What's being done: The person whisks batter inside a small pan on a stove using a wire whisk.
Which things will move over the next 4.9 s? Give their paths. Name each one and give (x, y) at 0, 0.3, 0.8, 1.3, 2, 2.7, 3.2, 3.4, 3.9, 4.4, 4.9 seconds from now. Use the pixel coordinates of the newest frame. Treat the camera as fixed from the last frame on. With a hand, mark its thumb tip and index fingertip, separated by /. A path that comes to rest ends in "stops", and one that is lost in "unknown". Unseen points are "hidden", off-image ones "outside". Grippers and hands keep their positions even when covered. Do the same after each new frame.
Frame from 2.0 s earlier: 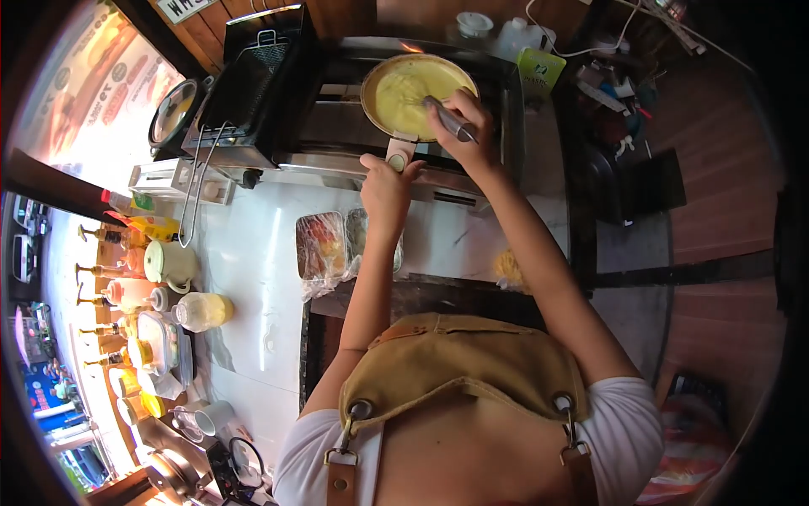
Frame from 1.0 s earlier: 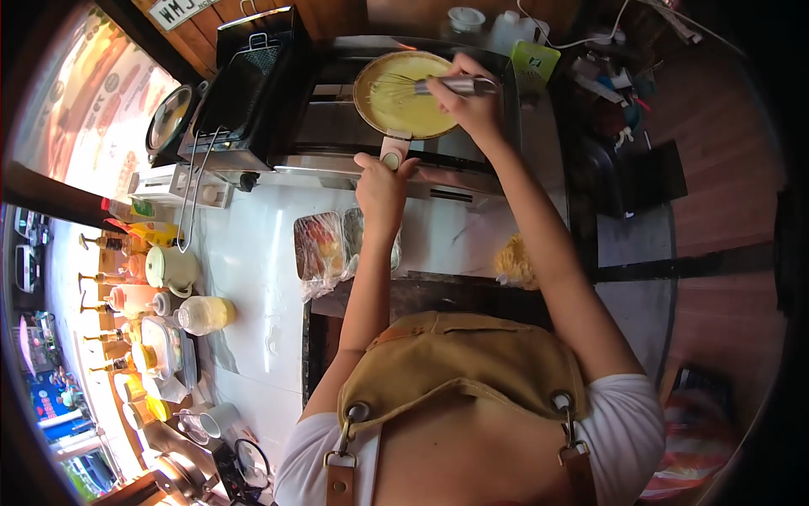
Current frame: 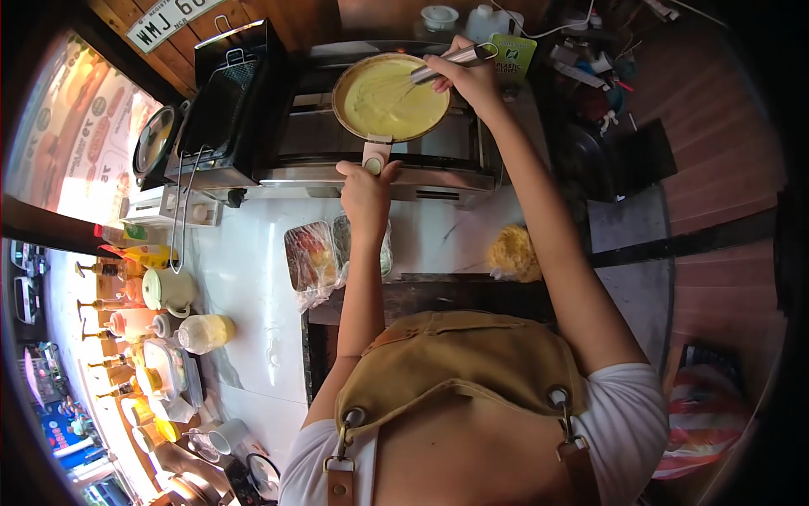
metal wire whisk: (427, 72) (446, 70) (453, 67) (459, 58) (437, 67) (424, 74) (407, 91) (403, 84) (448, 91) (429, 76) (461, 81)
right hand: (430, 56)/(450, 65) (443, 48)/(464, 57) (465, 39)/(478, 51) (471, 39)/(481, 48) (449, 53)/(462, 65) (430, 70)/(446, 72) (417, 94)/(423, 84) (409, 91)/(418, 80) (451, 81)/(470, 87) (430, 79)/(436, 74) (462, 74)/(464, 72)

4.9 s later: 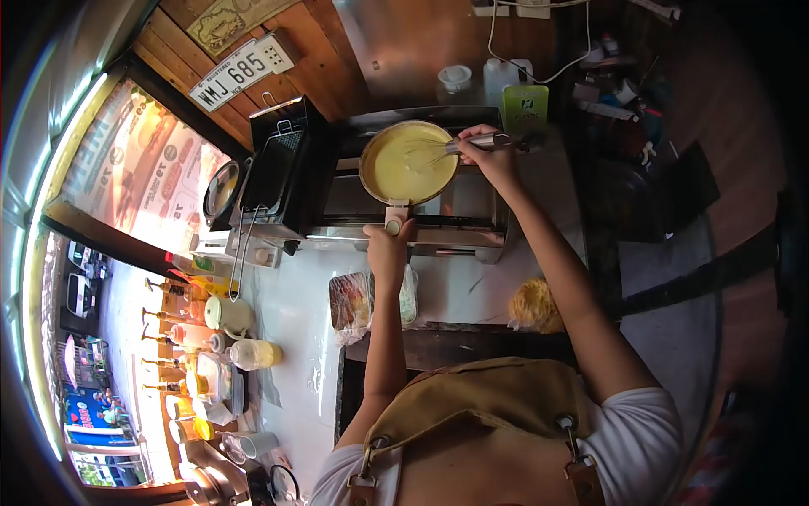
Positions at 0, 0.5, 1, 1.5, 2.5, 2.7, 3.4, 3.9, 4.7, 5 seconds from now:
metal wire whisk: (456, 147) (427, 150) (415, 162) (438, 170) (420, 181) (395, 179) (400, 168) (410, 167) (401, 197) (430, 180)
right hand: (456, 140)/(459, 138) (434, 148)/(436, 142) (425, 169)/(424, 160) (442, 174)/(444, 165) (418, 179)/(421, 173) (400, 183)/(402, 175) (409, 178)/(405, 169) (417, 180)/(413, 169) (410, 206)/(408, 196) (433, 185)/(433, 176)

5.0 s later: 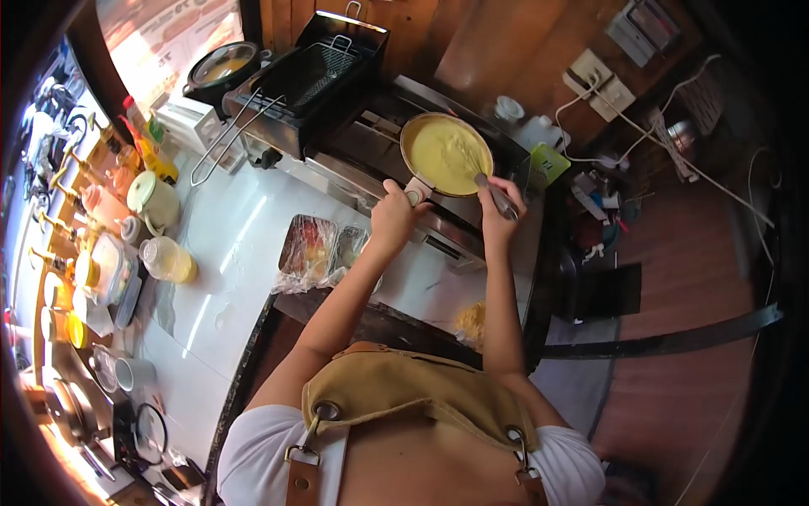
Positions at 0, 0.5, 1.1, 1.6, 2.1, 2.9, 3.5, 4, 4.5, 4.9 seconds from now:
metal wire whisk: (482, 180) (449, 158) (483, 172) (466, 147) (469, 145) (489, 144) (481, 151) (454, 149) (480, 170) (474, 157)
right hand: (481, 185)/(486, 178) (455, 167)/(459, 160) (480, 170)/(486, 167) (475, 157)/(475, 147) (484, 155)/(482, 144) (505, 139)/(503, 136) (494, 148)/(491, 143) (462, 164)/(458, 153) (474, 172)/(478, 163) (471, 164)/(476, 153)

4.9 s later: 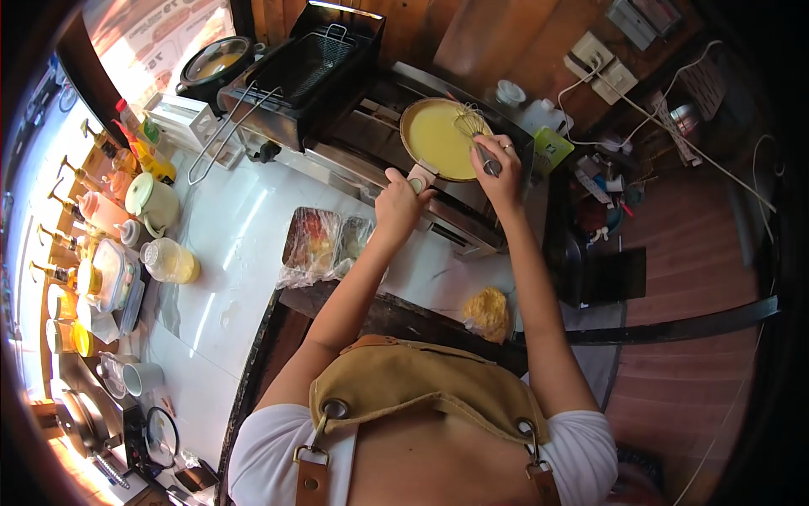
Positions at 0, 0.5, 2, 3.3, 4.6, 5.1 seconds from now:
metal wire whisk: (478, 142) (458, 141) (503, 154) (502, 128) (516, 144) (526, 138)
right hand: (476, 150)/(480, 138) (465, 158)/(463, 144) (502, 159)/(510, 151) (508, 135)/(507, 127) (522, 130)/(521, 135) (540, 130)/(539, 132)

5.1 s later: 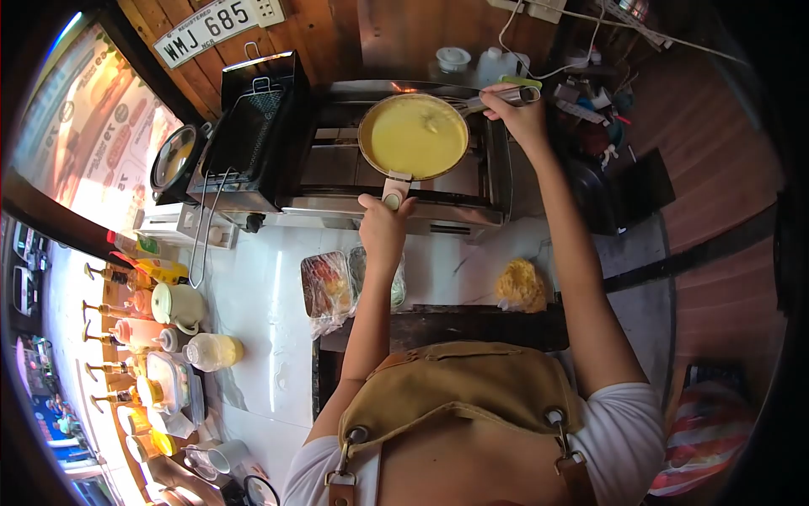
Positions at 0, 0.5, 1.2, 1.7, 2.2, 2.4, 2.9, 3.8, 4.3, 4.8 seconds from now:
metal wire whisk: (475, 105) (464, 123) (437, 128) (442, 120) (451, 165) (436, 147) (452, 123) (442, 132) (438, 116) (453, 156)
right hand: (486, 90)/(486, 92) (463, 105)/(467, 107) (440, 125)/(440, 119) (442, 125)/(444, 115) (451, 162)/(458, 153) (442, 153)/(445, 142) (453, 125)/(455, 116) (462, 139)/(451, 127) (439, 125)/(441, 113) (440, 151)/(452, 146)

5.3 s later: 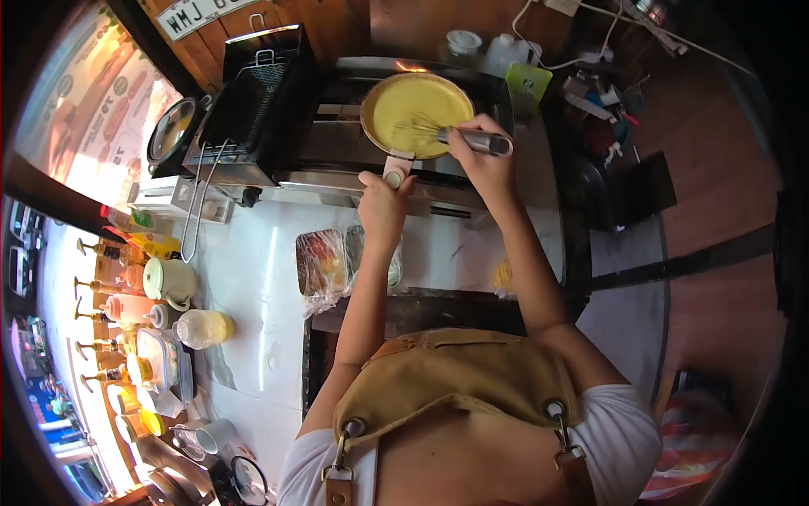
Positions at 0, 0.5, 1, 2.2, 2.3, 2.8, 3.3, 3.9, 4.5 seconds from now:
metal wire whisk: (447, 135) (453, 104) (427, 109) (469, 112) (469, 126) (431, 126) (444, 125) (435, 132) (430, 140)
right hand: (451, 131)/(461, 130) (454, 111)/(463, 105) (440, 121)/(440, 109) (464, 114)/(479, 113) (466, 120)/(481, 120) (436, 128)/(449, 124) (431, 127)/(446, 127) (429, 128)/(445, 131) (424, 142)/(437, 143)

